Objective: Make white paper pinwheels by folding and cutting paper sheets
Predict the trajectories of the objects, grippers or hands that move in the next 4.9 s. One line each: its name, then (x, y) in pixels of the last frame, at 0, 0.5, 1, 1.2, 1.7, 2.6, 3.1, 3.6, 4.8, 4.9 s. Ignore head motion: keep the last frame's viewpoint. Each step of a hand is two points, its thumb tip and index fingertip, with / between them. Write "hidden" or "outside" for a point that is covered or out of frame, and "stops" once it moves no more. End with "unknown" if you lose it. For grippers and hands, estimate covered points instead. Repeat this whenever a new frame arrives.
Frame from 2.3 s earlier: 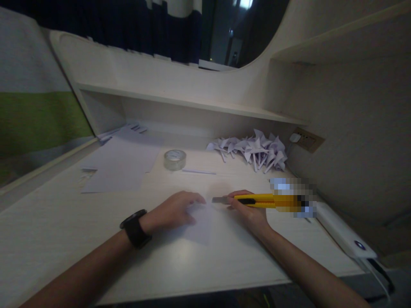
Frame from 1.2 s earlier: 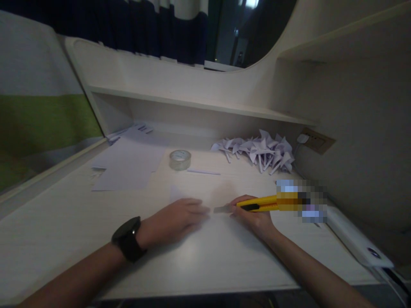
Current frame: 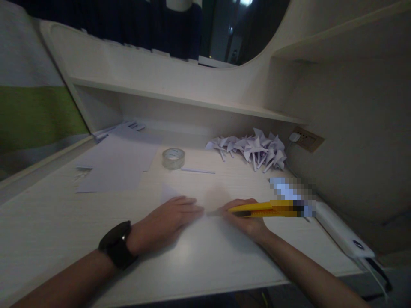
white creased paper square: (183, 211) (183, 212) (182, 212) (183, 212) (182, 213) (182, 212) (181, 215) (178, 218) (181, 209) (181, 210)
left hand: (188, 221)/(207, 217) (188, 222)/(208, 215) (188, 222)/(208, 216) (191, 224)/(209, 218) (196, 230)/(212, 222) (195, 231)/(212, 222) (201, 217)/(204, 216) (196, 212)/(196, 212) (198, 223)/(203, 223) (198, 230)/(208, 225)

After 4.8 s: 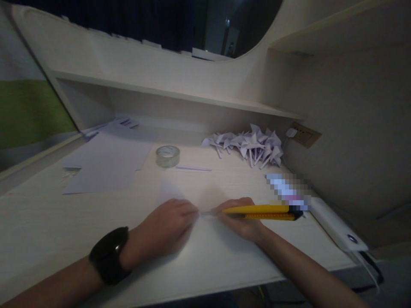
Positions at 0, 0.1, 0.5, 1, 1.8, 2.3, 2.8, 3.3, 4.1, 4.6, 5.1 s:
yellow utility knife: (257, 211) (257, 212) (257, 213) (258, 216) (258, 216) (258, 216) (258, 216) (258, 216) (260, 201) (258, 192) (257, 190)
white creased paper square: (175, 209) (175, 209) (175, 209) (174, 210) (173, 209) (173, 210) (172, 210) (172, 210) (171, 212) (167, 233) (167, 243)
left hand: (193, 222)/(199, 222) (193, 229)/(204, 224) (195, 231)/(205, 225) (195, 229)/(205, 222) (196, 229)/(205, 221) (195, 229)/(204, 220) (194, 229)/(204, 220) (194, 229)/(205, 219) (193, 226)/(202, 210) (189, 221)/(184, 215) (173, 272)/(176, 227)
right hand: (219, 216)/(216, 215) (220, 215)/(216, 214) (219, 215)/(215, 214) (218, 216)/(215, 215) (219, 216)/(214, 213) (219, 216)/(214, 213) (219, 217)/(215, 215) (220, 217)/(215, 214) (224, 201)/(224, 200) (229, 192)/(230, 191) (228, 191)/(231, 190)

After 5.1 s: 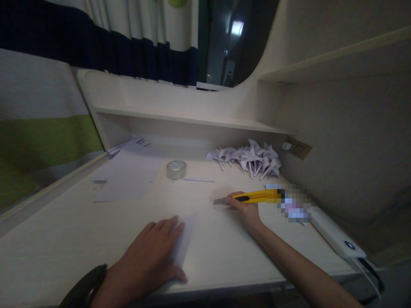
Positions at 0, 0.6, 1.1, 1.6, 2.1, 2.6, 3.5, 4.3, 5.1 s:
yellow utility knife: (252, 197) (252, 198) (253, 196) (252, 196) (253, 197) (252, 197) (255, 197) (233, 188) (232, 204)
white creased paper square: (176, 244) (167, 249) (176, 248) (169, 239) (166, 221) (166, 222) (167, 209) (183, 194) (184, 198)
left hand: (181, 270)/(184, 230) (174, 267)/(186, 248) (177, 248)/(190, 236) (167, 243)/(178, 221) (161, 228)/(166, 215) (161, 237)/(171, 219) (160, 200)/(158, 211) (181, 191)/(186, 188) (183, 194)/(186, 193)
right hand: (228, 198)/(231, 198) (228, 198)/(231, 197) (228, 199)/(231, 198) (228, 198)/(231, 198) (228, 199)/(231, 198) (228, 199)/(230, 198) (228, 196)/(231, 195) (208, 191)/(211, 189) (201, 199)/(200, 197)

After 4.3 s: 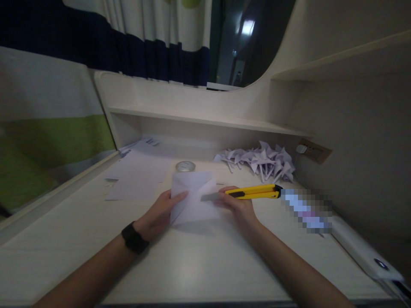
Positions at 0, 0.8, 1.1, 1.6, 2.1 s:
yellow utility knife: (247, 192) (246, 210) (246, 211) (245, 212) (245, 222)
left hand: (192, 193)/(196, 190) (193, 196)/(196, 195) (193, 197)/(196, 196) (193, 197)/(196, 198) (192, 198)/(194, 200)
right hand: (220, 194)/(222, 192) (213, 203)/(211, 200) (213, 204)/(211, 201) (212, 204)/(210, 201) (211, 211)/(206, 206)

